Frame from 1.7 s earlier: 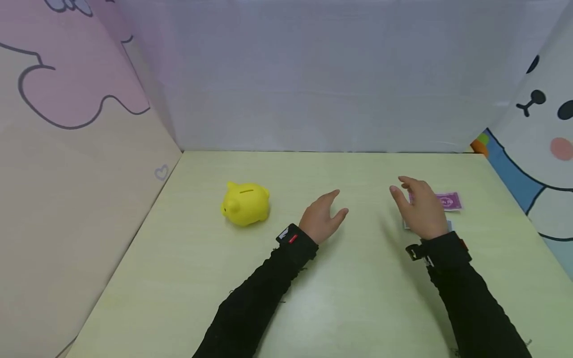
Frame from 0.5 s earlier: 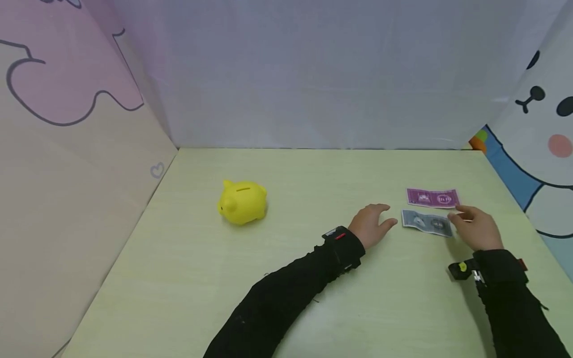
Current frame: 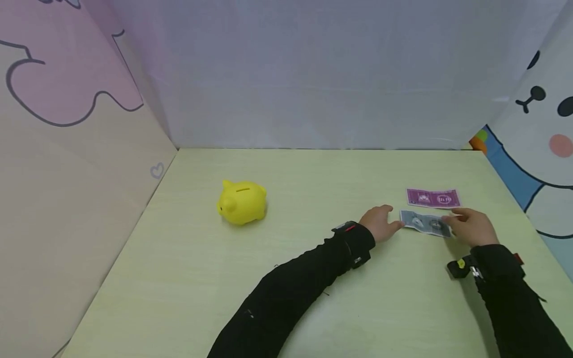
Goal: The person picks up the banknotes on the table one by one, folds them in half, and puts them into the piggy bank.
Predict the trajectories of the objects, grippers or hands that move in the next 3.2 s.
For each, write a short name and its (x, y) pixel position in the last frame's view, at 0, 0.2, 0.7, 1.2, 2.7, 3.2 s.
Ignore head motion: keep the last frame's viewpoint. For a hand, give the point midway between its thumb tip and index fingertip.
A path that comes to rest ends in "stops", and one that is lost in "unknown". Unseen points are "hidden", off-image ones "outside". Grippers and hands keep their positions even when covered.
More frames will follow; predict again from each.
gray-blue toy banknote: (426, 223) (425, 223) (423, 223) (423, 224) (418, 224) (406, 217)
left hand: (398, 216) (398, 217) (402, 220) (402, 220) (397, 222) (386, 215)
right hand: (448, 214) (446, 215) (442, 220) (443, 222) (435, 212) (427, 205)

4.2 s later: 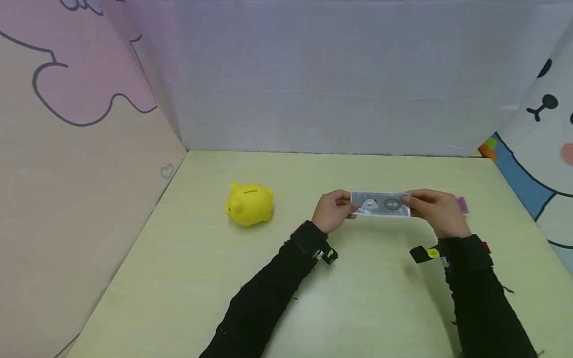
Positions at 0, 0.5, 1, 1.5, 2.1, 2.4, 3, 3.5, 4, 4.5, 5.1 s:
gray-blue toy banknote: (381, 204) (360, 199) (338, 192) (332, 189) (333, 190) (336, 190) (337, 192) (335, 192) (342, 195) stops
left hand: (356, 203) (336, 198) (317, 191) (309, 188) (311, 188) (312, 187) (313, 187) (319, 189) (327, 195) stops
right hand: (403, 196) (382, 192) (359, 187) (348, 187) (352, 189) (353, 189) (353, 190) (351, 191) (347, 193) (346, 193) (349, 188)

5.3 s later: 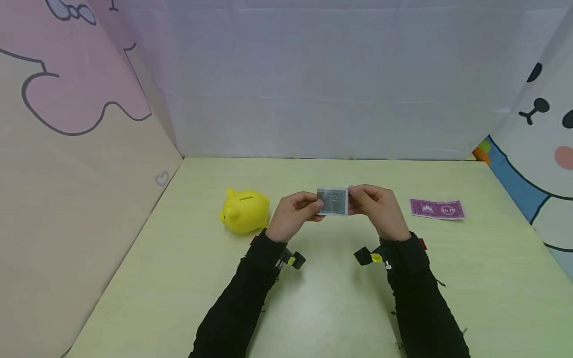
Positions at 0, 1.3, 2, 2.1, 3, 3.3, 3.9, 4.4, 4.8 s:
right hand: (346, 191) (339, 203) (340, 203) (339, 203) (336, 206) (336, 208) (334, 208) (334, 209) (335, 203)

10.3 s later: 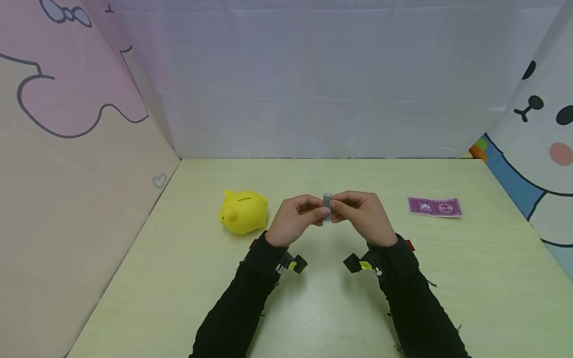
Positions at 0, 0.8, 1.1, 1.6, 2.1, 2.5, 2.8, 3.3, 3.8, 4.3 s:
left hand: (327, 210) (327, 212) (328, 213) (328, 214) (329, 215) (328, 214) (327, 213) (326, 211) (300, 198) (266, 188)

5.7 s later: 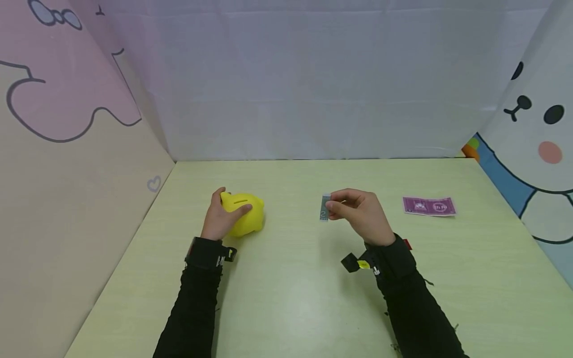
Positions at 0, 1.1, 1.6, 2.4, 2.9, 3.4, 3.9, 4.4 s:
gray-blue toy banknote: (326, 207) (326, 206) (327, 205) (325, 204) (322, 204) (314, 209) stops
yellow piggy bank: (241, 214) (261, 216) (274, 218) (291, 224) (296, 226) (303, 228) (308, 229) (311, 231)
left hand: (235, 195) (255, 200) (269, 203) (285, 209) (291, 211) (298, 212) (305, 214) (310, 215)
right hand: (327, 204) (328, 202) (328, 202) (325, 201) (323, 202) (314, 207) (312, 207) (310, 212)

